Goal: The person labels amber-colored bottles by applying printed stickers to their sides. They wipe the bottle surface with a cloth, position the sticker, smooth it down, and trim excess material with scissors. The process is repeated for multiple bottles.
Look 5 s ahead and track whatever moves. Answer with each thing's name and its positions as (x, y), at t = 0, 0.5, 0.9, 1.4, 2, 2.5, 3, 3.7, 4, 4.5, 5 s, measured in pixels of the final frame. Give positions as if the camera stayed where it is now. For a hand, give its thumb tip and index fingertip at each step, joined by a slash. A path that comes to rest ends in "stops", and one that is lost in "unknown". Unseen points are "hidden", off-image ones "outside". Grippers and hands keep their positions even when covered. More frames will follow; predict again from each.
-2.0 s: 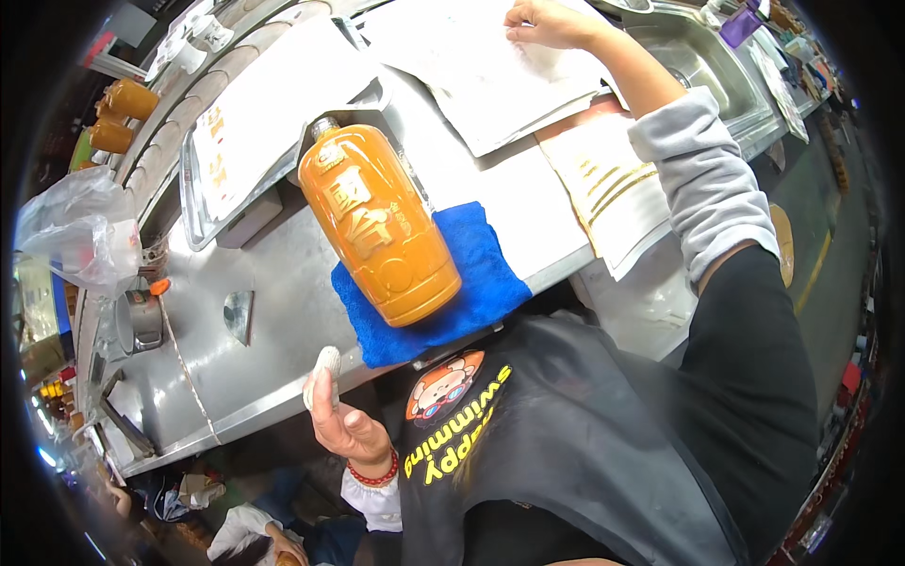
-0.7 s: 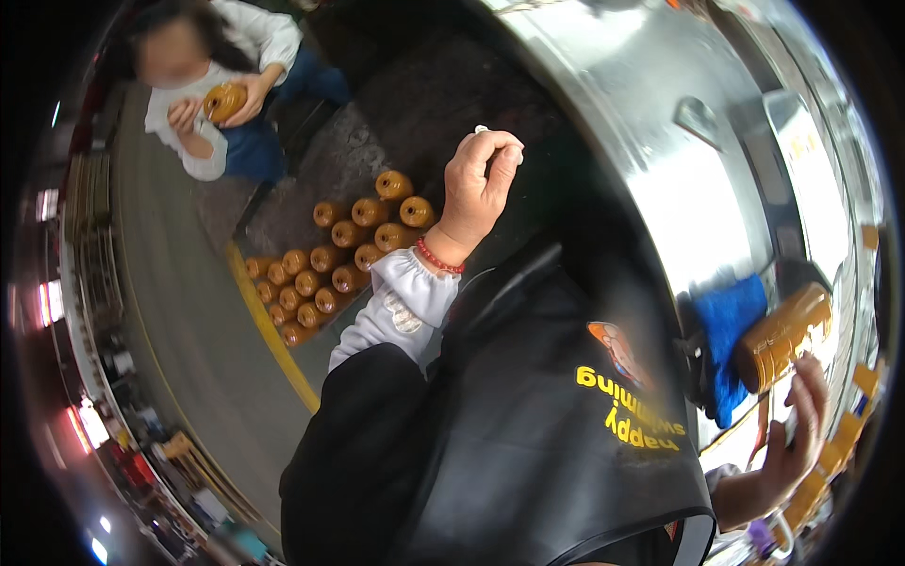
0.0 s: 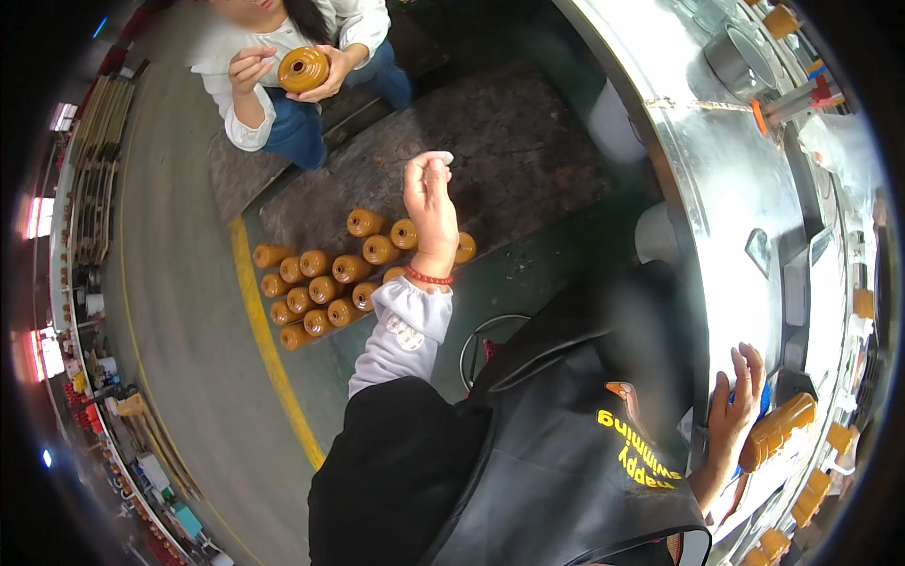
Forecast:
patterned decal strip with green emblem: hidden hidden hidden hidden hidden (811, 433) (812, 435) (823, 416) (827, 369) (830, 379) (842, 395)
translucent white cover sheet: (762, 445) (762, 445) (762, 445) (762, 445) (763, 446) (779, 464) (774, 460) (777, 447) (765, 442) (751, 453) (768, 450)
left hand: (436, 161)/(444, 156) (570, 167)/(577, 157) (668, 228)/(678, 218) (719, 304)/(721, 294) (730, 323)/(729, 307) (832, 448)/(841, 436) (814, 435)/(821, 423) (837, 399)/(836, 384) (835, 358)/(836, 342) (848, 372)/(847, 361) (857, 398)/(857, 384)
right hand: (729, 379)/(736, 353) (781, 483)/(793, 476) (765, 445)/(766, 443) (763, 415)/(764, 414) (779, 428)/(778, 427) (805, 445)/(805, 442) (802, 444)/(804, 442) (787, 466)/(788, 465) (779, 469)/(782, 466) (763, 477)/(766, 467) (781, 480)/(782, 477)

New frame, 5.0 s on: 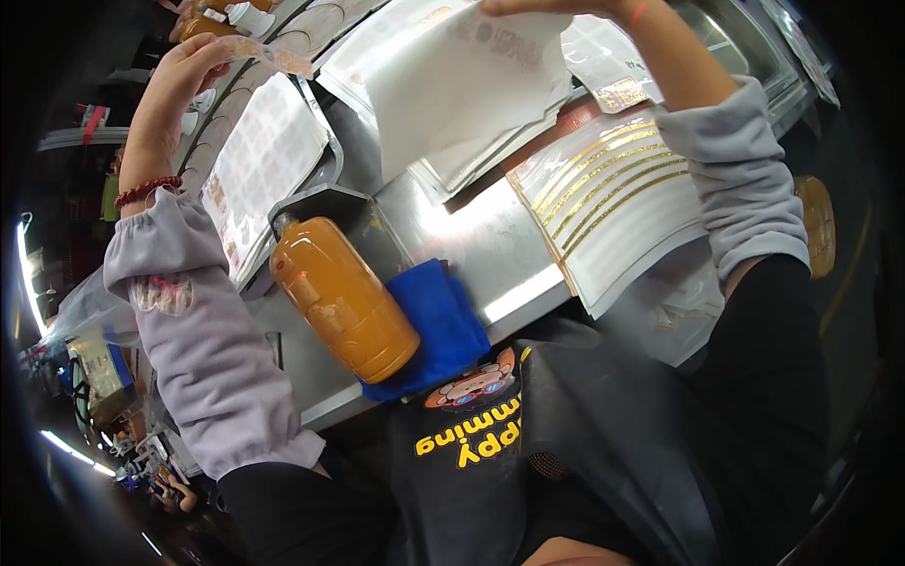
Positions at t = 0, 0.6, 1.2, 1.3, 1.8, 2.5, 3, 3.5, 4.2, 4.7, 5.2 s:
amber bottle with round green sticker: hidden hidden hidden hidden hidden (322, 517) (322, 517) (322, 517) (321, 516) (326, 516) (319, 438)
dark green scraper: hidden hidden (620, 179) (646, 126) hidden hidden hidden hidden hidden hidden hidden
patterned decal strip with green emblem: (269, 55) (407, 45) (483, 118) (512, 66) (655, 51) outside hidden hidden hidden hidden hidden
translucent white cover sheet: (460, 82) (696, 290) hidden hidden hidden hidden hidden hidden hidden hidden hidden
left hand: (231, 45)/(233, 48) (314, 0)/outside (305, 130)/(342, 99) (346, 94)/(361, 107) (285, 390)/(300, 383) (346, 441)/(356, 431) (368, 449)/(373, 438) (370, 527)/(374, 513) (341, 521)/(334, 499) (362, 519)/(346, 493) (346, 513)/(330, 469)
right hand: (485, 13)/(485, 6) (753, 271)/(752, 263) (555, 147)/(520, 129) (582, 66)/(559, 73) (666, 58)/(671, 55) outside outside (332, 422)/(306, 354) (326, 465)/(323, 459) (343, 482)/(316, 461) (321, 391)/(327, 384)

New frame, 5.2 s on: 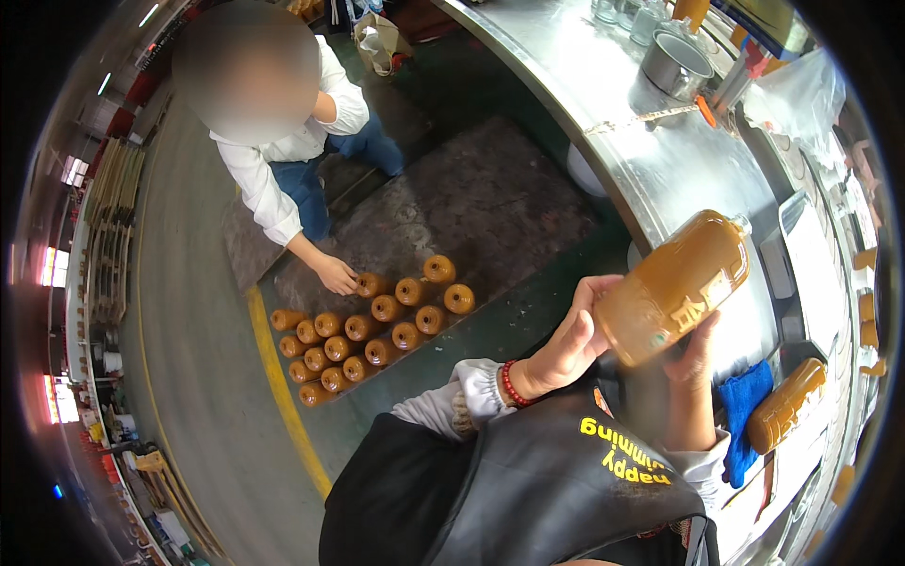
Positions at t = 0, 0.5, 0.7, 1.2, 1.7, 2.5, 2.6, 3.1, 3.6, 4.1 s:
amber bottle with round green sticker: (673, 287) (635, 362) (646, 369) (683, 379) (699, 384) (669, 380) (669, 379) (681, 342) (716, 319) (723, 304)
left hand: (581, 306)/(625, 280) (620, 288)/(662, 303) (627, 278)/(674, 310) (649, 302)/(687, 321) (662, 320)/(682, 336) (673, 334)/(694, 349) (669, 332)/(692, 347) (676, 293)/(706, 305) (716, 268)/(738, 277) (691, 233)/(717, 257)
right hand: (713, 312)/(674, 280) (676, 343)/(629, 331) (680, 353)/(634, 334) (696, 368)/(652, 344) (708, 377)/(668, 355) (707, 393)/(679, 369) (705, 394)/(676, 369) (658, 458)/(715, 367) (680, 399)/(738, 350) (681, 388)/(742, 333)

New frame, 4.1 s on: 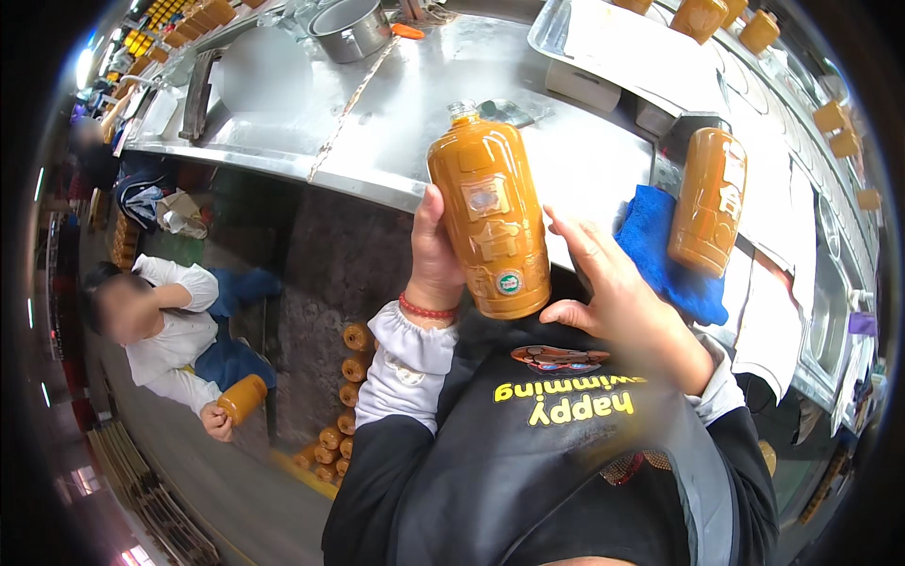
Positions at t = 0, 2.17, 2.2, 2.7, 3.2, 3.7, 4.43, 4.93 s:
amber bottle with round green sticker: (489, 216) (500, 239) (503, 238) (510, 246) (514, 252) (514, 258) (431, 219) (443, 189)
small sticker piece with red logo: hidden (505, 222) (506, 224) (515, 207) (511, 201) (504, 206) hidden hidden
left hand: (414, 185)/(482, 159) (446, 211)/(499, 184) (448, 211)/(500, 182) (458, 212)/(510, 187) (456, 215)/(522, 198) (452, 218)/(527, 208) (355, 190)/(433, 163) (376, 162)/(445, 140)
right hand: (547, 309)/(554, 211) (554, 225)/(537, 201) (546, 230)/(530, 207) (525, 206)/(532, 196) (544, 179)/(540, 168) (580, 175)/(582, 157) (545, 163)/(526, 119) unknown

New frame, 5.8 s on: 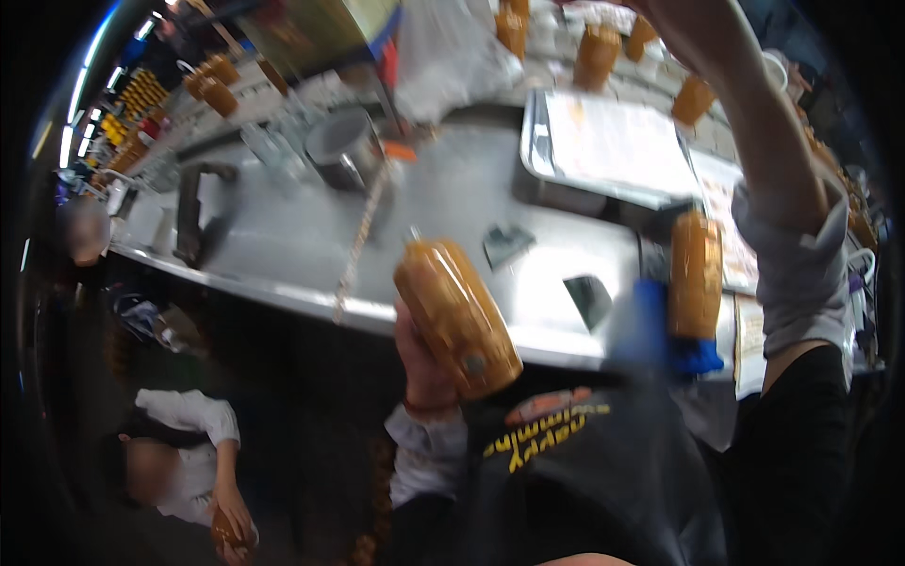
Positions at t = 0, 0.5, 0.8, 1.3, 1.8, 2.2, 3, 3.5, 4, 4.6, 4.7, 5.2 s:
amber bottle with round green sticker: (457, 316) (498, 258) (498, 237) (503, 235) (506, 254) (501, 256) (506, 263) stops
black-handled scissors: hidden (611, 285) (611, 281) (614, 242) (572, 216) (589, 237) (598, 277) (573, 277) (565, 279) (565, 279) (565, 282) (583, 320)
small sticker piece with red logo: hidden (493, 206) (505, 196) (523, 216) (515, 251) (508, 280) (509, 298) (511, 300) (510, 301) (509, 300) (508, 300) (472, 326)
left hand: (393, 305)/(446, 270) (448, 231)/(490, 212) (461, 212)/(491, 193) (490, 234)/(494, 185) (487, 285)/(487, 204) (482, 292)/(456, 227) (499, 314)/(496, 309) (503, 312)/(496, 310) (504, 310)/(496, 310) (501, 312)/(494, 312) (499, 314)/(493, 314) (465, 342)/(460, 331)
right hand: outside (601, 308)/(625, 304) (616, 295)/(628, 293) (619, 276)/(626, 269) (583, 273)/(565, 245) (599, 293)/(606, 252) (628, 292)/(639, 265) (605, 284)/(613, 261) (599, 288)/(606, 269) (596, 281)/(605, 271) (596, 286)/(603, 274) (606, 333)/(618, 318)

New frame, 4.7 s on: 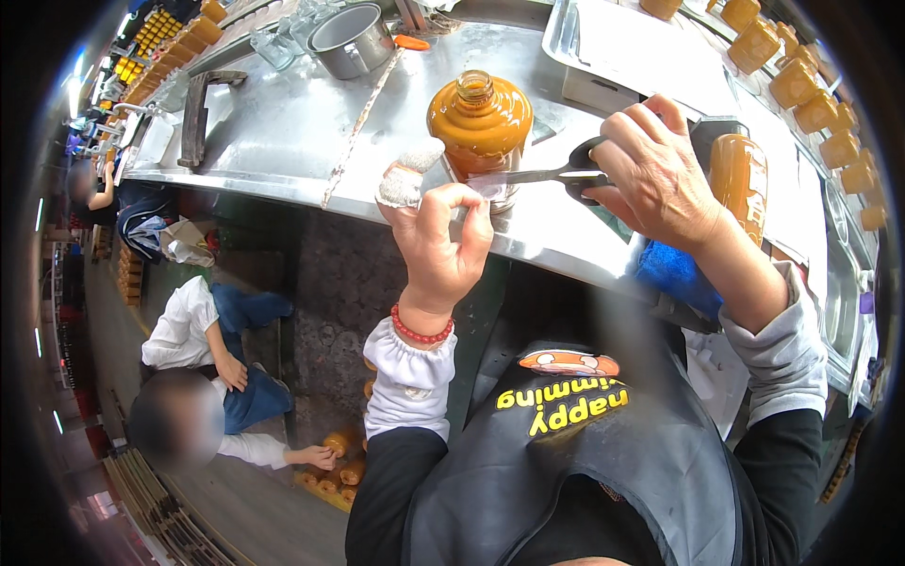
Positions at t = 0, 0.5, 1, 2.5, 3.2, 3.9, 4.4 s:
black-handled scissors: (557, 174) (584, 229) (658, 250) (617, 210) (582, 147) (613, 140) (613, 140)
dark green scraper: (609, 216) (609, 216) (609, 216) (607, 217) (586, 160) (578, 165) (578, 165)
small sticker piece with red logo: (486, 187) (444, 217) (617, 284) hidden hidden hidden hidden
left hand: (476, 203)/(468, 201) (435, 235)/(431, 223) (593, 307)/(596, 283) (604, 248)/(606, 196) (596, 201)/(607, 155) (761, 199)/(757, 155) (730, 224)/(698, 139)
right hand: (594, 180)/(601, 162) (610, 246)/(623, 229) (636, 316)/(644, 302) (747, 426)/(751, 420) (783, 256)/(789, 238) (758, 249)/(759, 236) (745, 265)/(757, 221)

